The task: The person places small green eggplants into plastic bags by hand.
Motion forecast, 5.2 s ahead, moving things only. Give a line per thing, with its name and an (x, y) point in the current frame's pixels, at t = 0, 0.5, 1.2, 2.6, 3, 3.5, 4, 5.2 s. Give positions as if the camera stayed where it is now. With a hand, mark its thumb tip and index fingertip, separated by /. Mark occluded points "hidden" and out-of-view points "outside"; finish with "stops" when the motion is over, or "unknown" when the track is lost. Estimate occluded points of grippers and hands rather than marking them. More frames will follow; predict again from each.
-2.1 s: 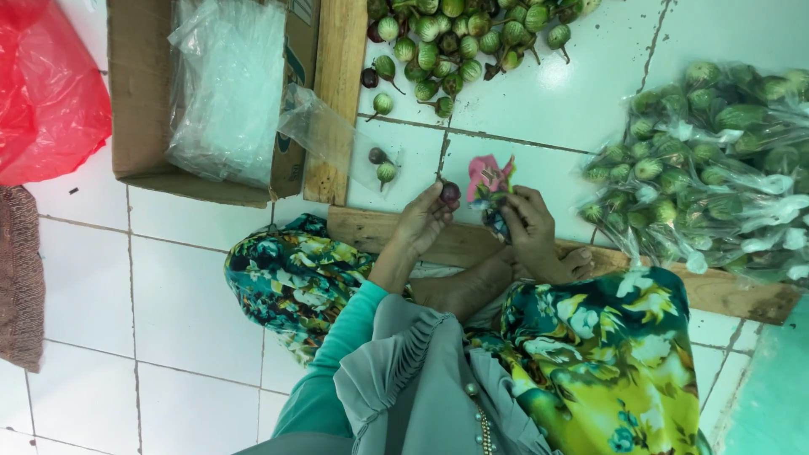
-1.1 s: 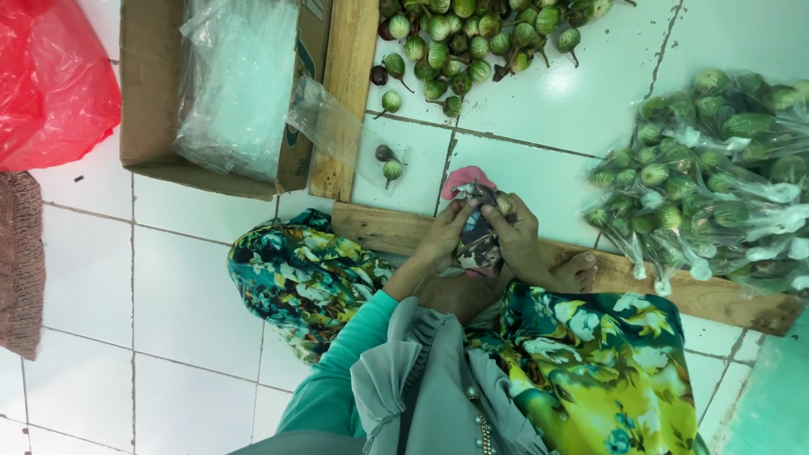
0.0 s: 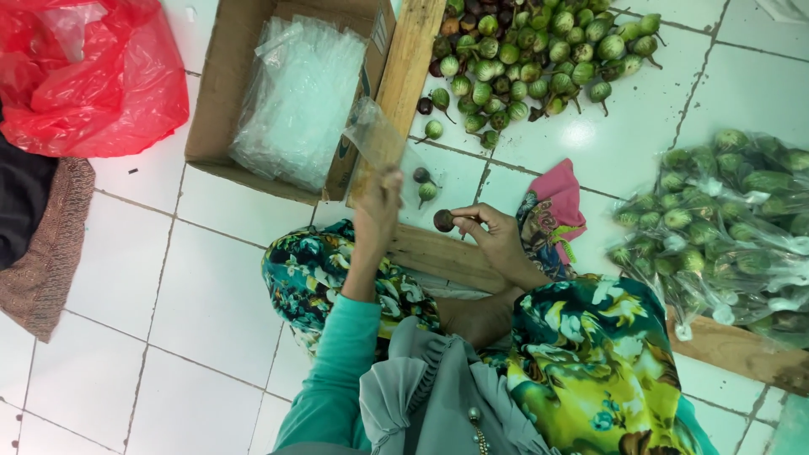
pink patterned cloth: (551, 217) (551, 217) (551, 217) (535, 240) (560, 254) (546, 262) (559, 247) (484, 274)
clear plastic bag with eggplants: (392, 154) (378, 172) (375, 181) (365, 199) stops
small green eggplant: hidden hidden hidden hidden (504, 208) (482, 225) (495, 226) (448, 254)
left hand: (399, 173)/(397, 178) (369, 155)/(364, 153) (390, 197)/(385, 198) (467, 159)/(476, 150) (510, 214)/(506, 204) (475, 220)/(483, 221) (488, 222)/(497, 213) (443, 239)/(457, 246)
right hand: (456, 219)/(451, 211) (445, 204)/(440, 196) (371, 177)/(372, 180) (509, 248)/(503, 234) (541, 240)/(546, 214) (545, 237)/(540, 216) (569, 231)/(570, 214) (452, 238)/(450, 244)

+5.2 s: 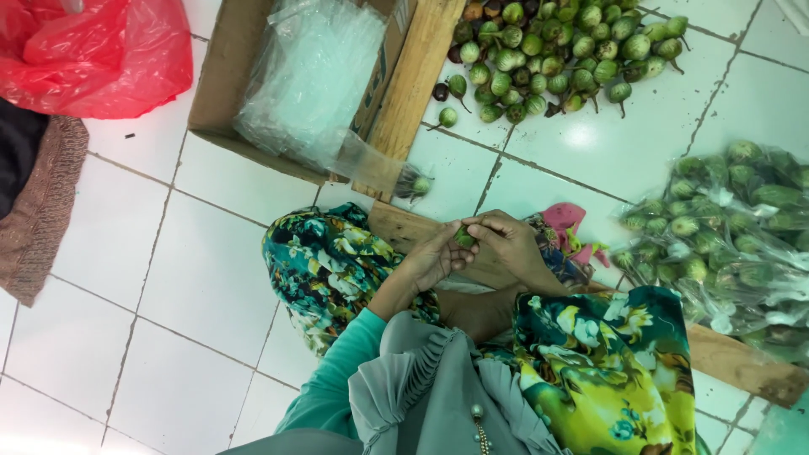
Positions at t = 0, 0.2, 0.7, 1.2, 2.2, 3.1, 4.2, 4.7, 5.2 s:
clear plastic bag with eggplants: (379, 168) (379, 168) (392, 162) (407, 182) (418, 197) (443, 189) (478, 238) (484, 235) (490, 246)
small green eggplant: (464, 238) (457, 224) (478, 204) (410, 170) (442, 184) hidden hidden hidden hidden
left hand: (460, 223)/(472, 230) (408, 204)/(399, 190) (412, 180)/(409, 174) (429, 200)/(424, 200) (430, 198)/(424, 195) (432, 188)/(431, 186) (494, 290)/(497, 271) (498, 264)/(494, 274) (506, 269)/(482, 284)
right hand: (471, 221)/(468, 228) (469, 223)/(466, 218) (493, 201)/(495, 196) (420, 156)/(419, 153) (444, 164)/(448, 161) (453, 194)/(456, 191) (503, 217)/(503, 216) (470, 241)/(476, 229) (500, 230)/(507, 193)

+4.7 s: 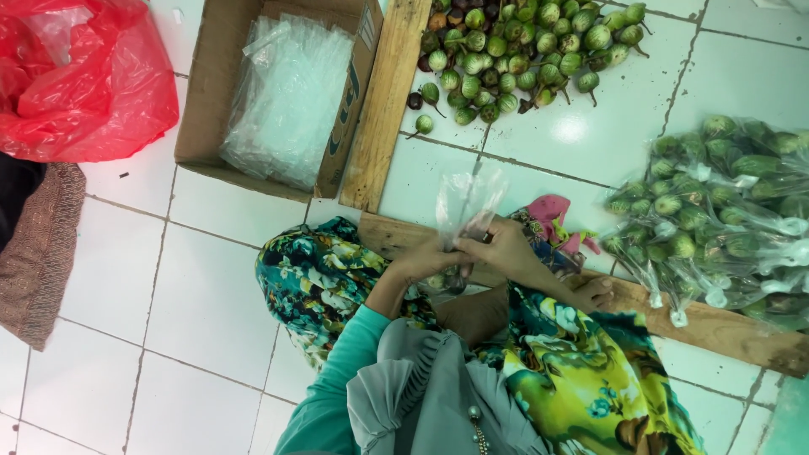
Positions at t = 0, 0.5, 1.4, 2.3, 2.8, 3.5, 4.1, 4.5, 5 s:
clear plastic bag with eggplants: (463, 230) (470, 240) (477, 240) (483, 244) (474, 235) (469, 241) (476, 233) (466, 238) (468, 232)
left hand: (478, 257)/(476, 268) (487, 261)/(464, 278) (494, 217)/(484, 242) (474, 233)/(480, 273) (467, 225)/(476, 225) (469, 226)/(478, 246) (471, 233)/(476, 251) (471, 223)/(480, 240) (464, 231)/(463, 238)
right hand: (450, 238)/(455, 226) (478, 224)/(482, 188) (495, 185)/(500, 192) (515, 176)/(516, 169) (477, 205)/(476, 204) (474, 220)/(469, 210) (524, 176)/(516, 172) (480, 208)/(475, 203) (503, 207)/(501, 187)

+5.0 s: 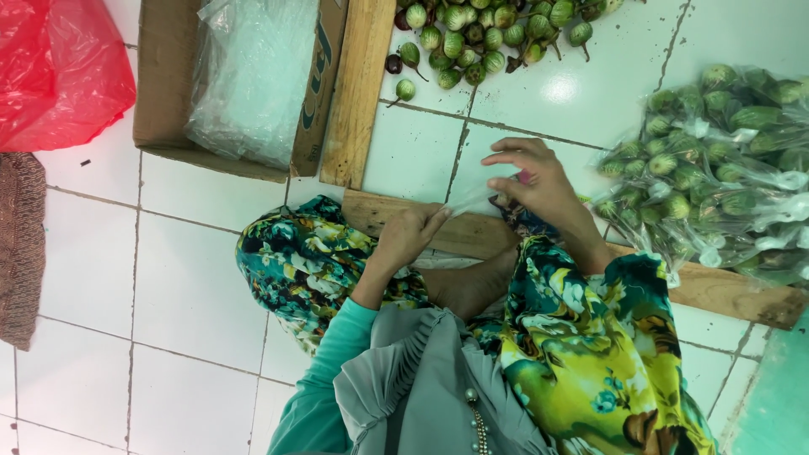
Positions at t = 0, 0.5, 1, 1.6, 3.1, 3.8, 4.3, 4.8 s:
clear plastic bag with eggplants: (453, 212) (431, 241) (442, 231) (440, 207) (440, 208) (439, 210) (441, 210) (515, 205)
left hand: (448, 212)/(448, 218) (451, 216)/(439, 252) (456, 223)/(457, 223) (429, 213)/(434, 214) (440, 200)/(441, 196) (444, 205)/(443, 203) (443, 211)/(445, 200) (515, 199)/(529, 189)
right hand: (488, 184)/(485, 163) (459, 215)/(466, 218) (464, 206)/(454, 190) (514, 163)/(512, 155) (448, 201)/(442, 200) (447, 205)/(436, 191) (443, 206)/(443, 178) (524, 189)/(521, 181)

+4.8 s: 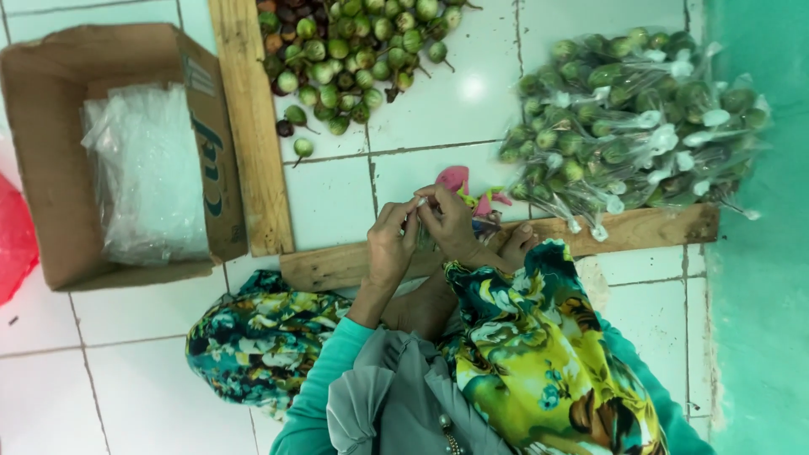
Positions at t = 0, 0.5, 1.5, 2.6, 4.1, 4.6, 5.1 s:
pink patterned cloth: (468, 198) (468, 198) (453, 203) (399, 200) (441, 213) (437, 215) (433, 208)
clear plastic bag with eggplants: (420, 215) (582, 102) (580, 91) stops
empty clear plastic bag: hidden hidden hidden hidden (345, 241) (329, 214) (329, 214)
left hand: (412, 211)/(419, 198) (572, 153)/(593, 128) (431, 213)/(436, 202) (181, 229)/(186, 216) (323, 258)/(322, 256) (347, 146)/(344, 132) (401, 76)/(393, 63)
right hand: (420, 199)/(415, 193) (617, 120)/(603, 116) (460, 223)/(445, 199) (411, 201)/(397, 193) (446, 222)/(443, 202) (444, 222)/(441, 205) (434, 224)/(435, 208)

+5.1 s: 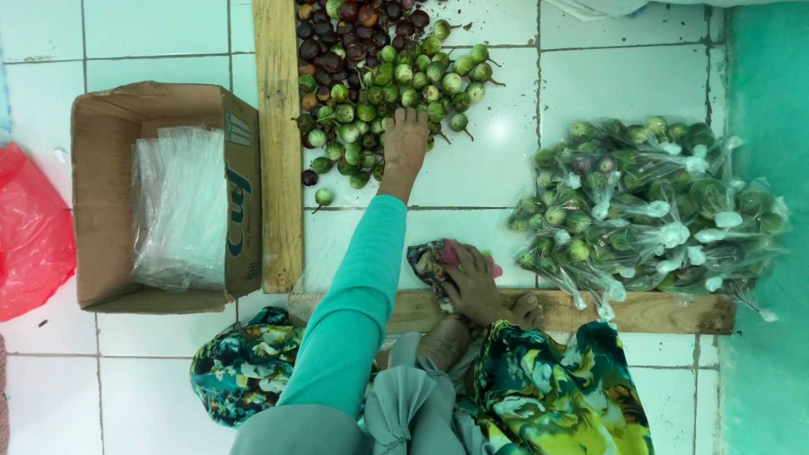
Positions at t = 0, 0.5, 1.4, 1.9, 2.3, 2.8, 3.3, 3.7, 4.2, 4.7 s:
pink patterned cloth: (442, 265) (444, 249) (412, 264) (428, 264) (419, 270) (430, 268) (442, 257) stops
small green eggplant: hidden (402, 129) (403, 225) (404, 278) (403, 290) (423, 284) (393, 294) (390, 298) (391, 293) (400, 287)
left hand: (425, 133)/(418, 121) (404, 137)/(402, 116) (403, 257)/(409, 262) (397, 259)/(408, 266) (395, 266)/(415, 276) (411, 264)/(426, 282) (386, 276)/(393, 292) (302, 302)/(283, 286) (292, 297)/(292, 297) (325, 287)/(318, 285)
right hand: (442, 282)/(444, 266) (452, 252)/(453, 239) (403, 282)/(407, 261) (414, 278)/(420, 266) (413, 266)/(417, 262) (425, 262)/(432, 259) (396, 285)/(393, 266) (392, 289)/(399, 295) (395, 278)/(393, 281) (407, 274)/(410, 284)

